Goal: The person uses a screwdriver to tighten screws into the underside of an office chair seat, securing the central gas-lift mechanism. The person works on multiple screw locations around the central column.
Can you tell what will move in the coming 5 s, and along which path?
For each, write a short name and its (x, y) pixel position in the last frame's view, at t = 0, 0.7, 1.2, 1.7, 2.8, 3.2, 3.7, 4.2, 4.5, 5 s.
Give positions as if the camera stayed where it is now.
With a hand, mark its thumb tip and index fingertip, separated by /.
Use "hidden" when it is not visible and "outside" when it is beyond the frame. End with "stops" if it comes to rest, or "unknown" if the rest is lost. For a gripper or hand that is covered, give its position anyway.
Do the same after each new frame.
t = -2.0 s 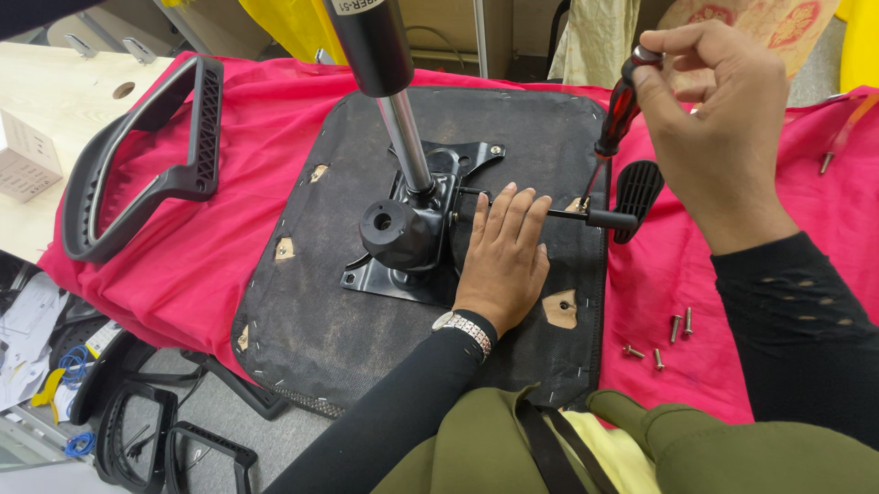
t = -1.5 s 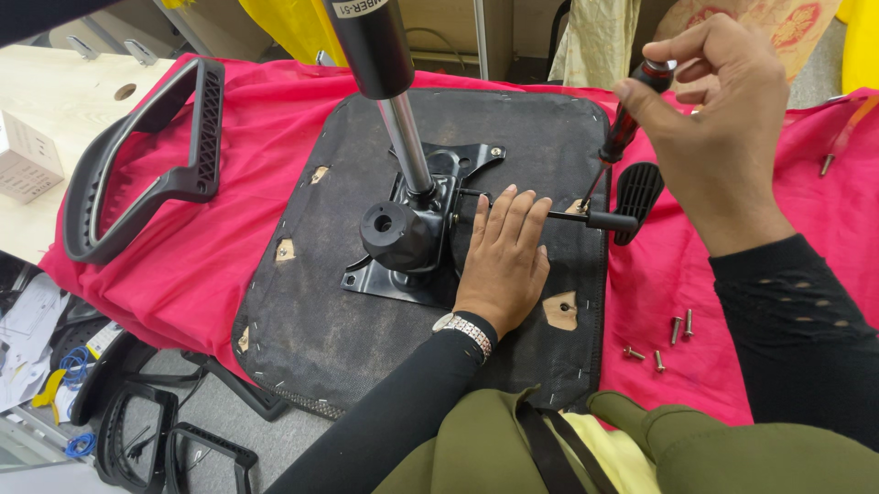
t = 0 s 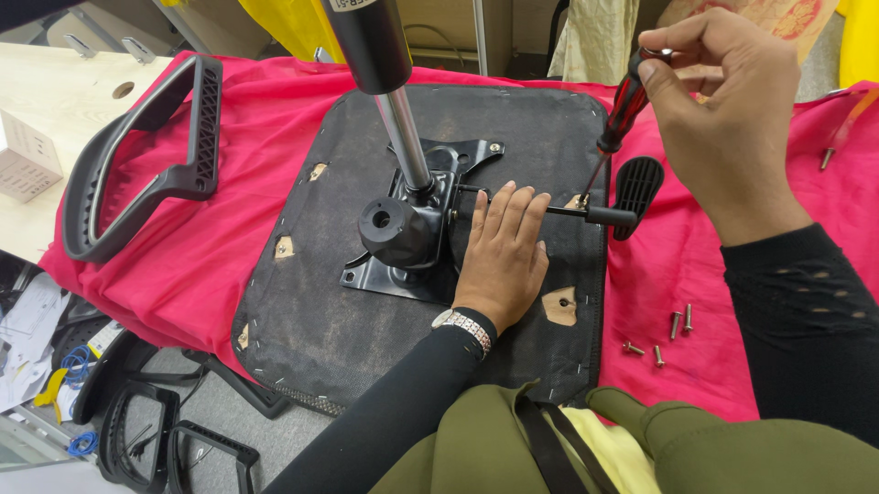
right hand: (645, 59)/(648, 43) (638, 72)/(627, 48) (637, 67)/(633, 44) (635, 70)/(641, 48) (633, 70)/(641, 51) (633, 72)/(646, 47) (646, 72)/(650, 51) (638, 68)/(643, 47) stops

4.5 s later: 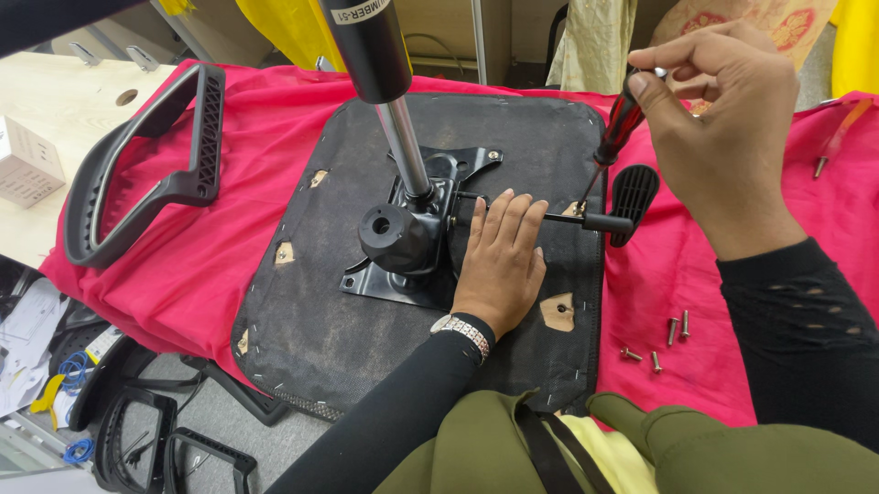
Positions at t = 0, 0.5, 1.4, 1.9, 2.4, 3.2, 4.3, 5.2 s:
right hand: (645, 77)/(638, 58) (636, 79)/(636, 58) (627, 82)/(644, 63) (641, 81)/(651, 60) (644, 76)/(656, 57) (659, 78)/(652, 62) (655, 86)/(650, 66) (637, 80)/(645, 64)

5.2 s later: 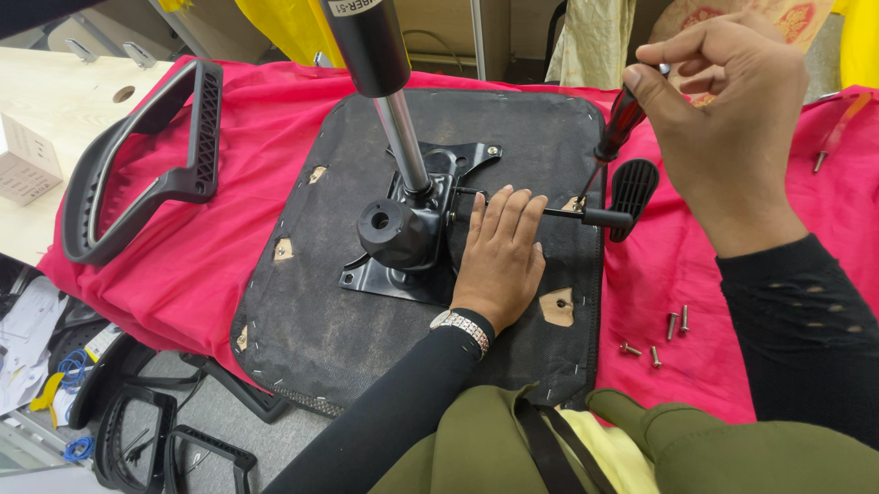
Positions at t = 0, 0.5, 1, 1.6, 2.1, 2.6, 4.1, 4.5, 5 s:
red and black screwdriver: (615, 132) (609, 134) (613, 132) (611, 129) (603, 135) (603, 140) (592, 127) stops
right hand: (639, 73)/(646, 57) (628, 78)/(635, 64) (634, 74)/(638, 57) (643, 74)/(637, 51) (623, 82)/(624, 59) (613, 83)/(622, 64) (604, 80)/(604, 56) (614, 78)/(607, 50) (606, 76)/(609, 51)

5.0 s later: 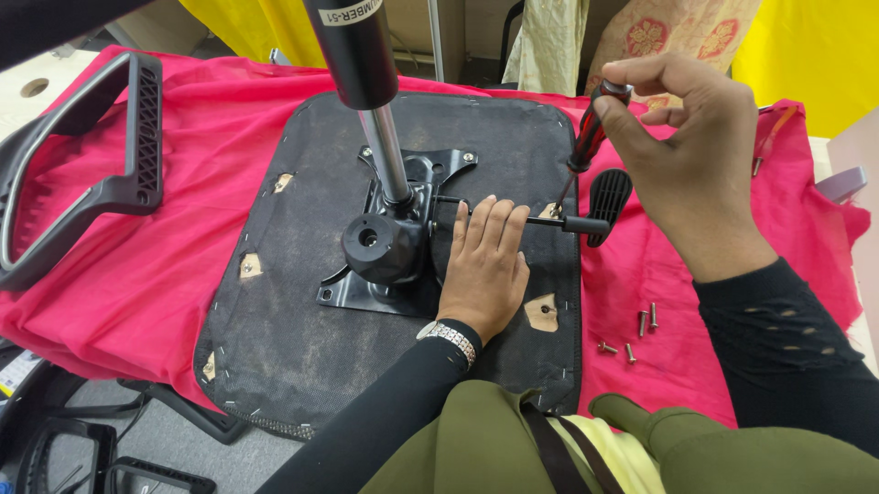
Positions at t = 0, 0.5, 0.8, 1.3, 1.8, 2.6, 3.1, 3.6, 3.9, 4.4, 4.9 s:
red and black screwdriver: (585, 145) (588, 147) (594, 143) (597, 141) (596, 140) (600, 144) (599, 143) (592, 143) (592, 138) (596, 136) (603, 138)
right hand: (604, 97)/(608, 73) (600, 99)/(609, 79) (624, 92)/(612, 68) (627, 90)/(620, 71) (625, 91)/(622, 68) (617, 90)/(629, 81) (609, 93)/(632, 76) (586, 98)/(621, 74) (607, 94)/(613, 63) (616, 89)/(615, 66) (626, 78)/(633, 63)

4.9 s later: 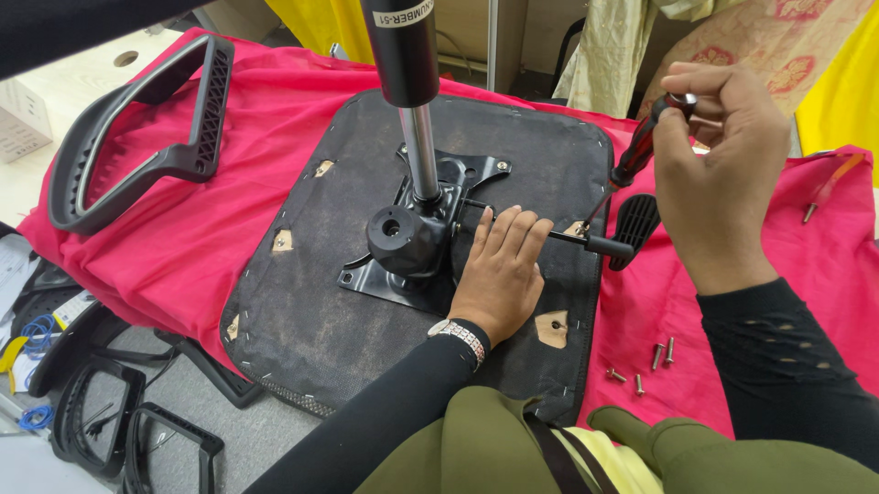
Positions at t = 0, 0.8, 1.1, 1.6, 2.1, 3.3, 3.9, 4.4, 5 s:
right hand: (665, 101)/(672, 87) (658, 102)/(665, 76) (654, 107)/(664, 79) (644, 113)/(667, 89) (645, 111)/(665, 86) (667, 102)/(688, 94) (669, 107)/(680, 84) (672, 104)/(677, 84) (650, 105)/(665, 87)

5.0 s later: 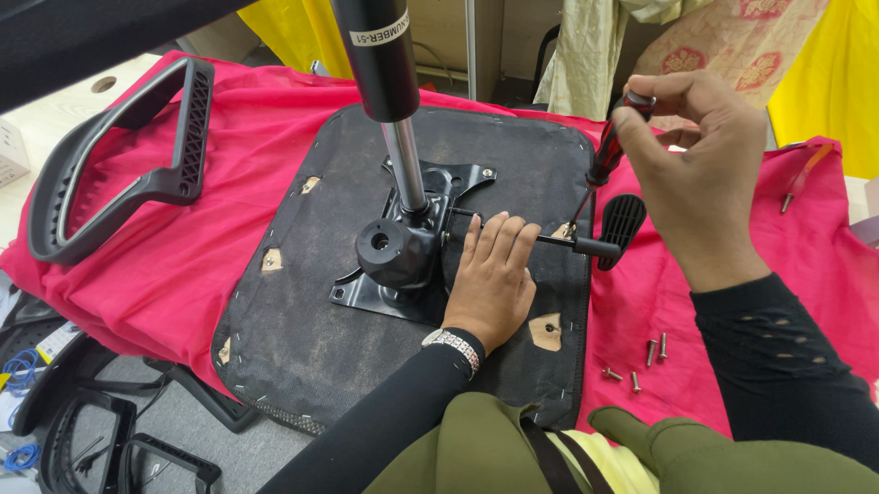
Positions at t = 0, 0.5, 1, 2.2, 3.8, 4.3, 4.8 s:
right hand: (625, 110)/(638, 93) (634, 107)/(649, 97) (627, 113)/(648, 96) (649, 106)/(650, 86) (642, 108)/(646, 90) stops

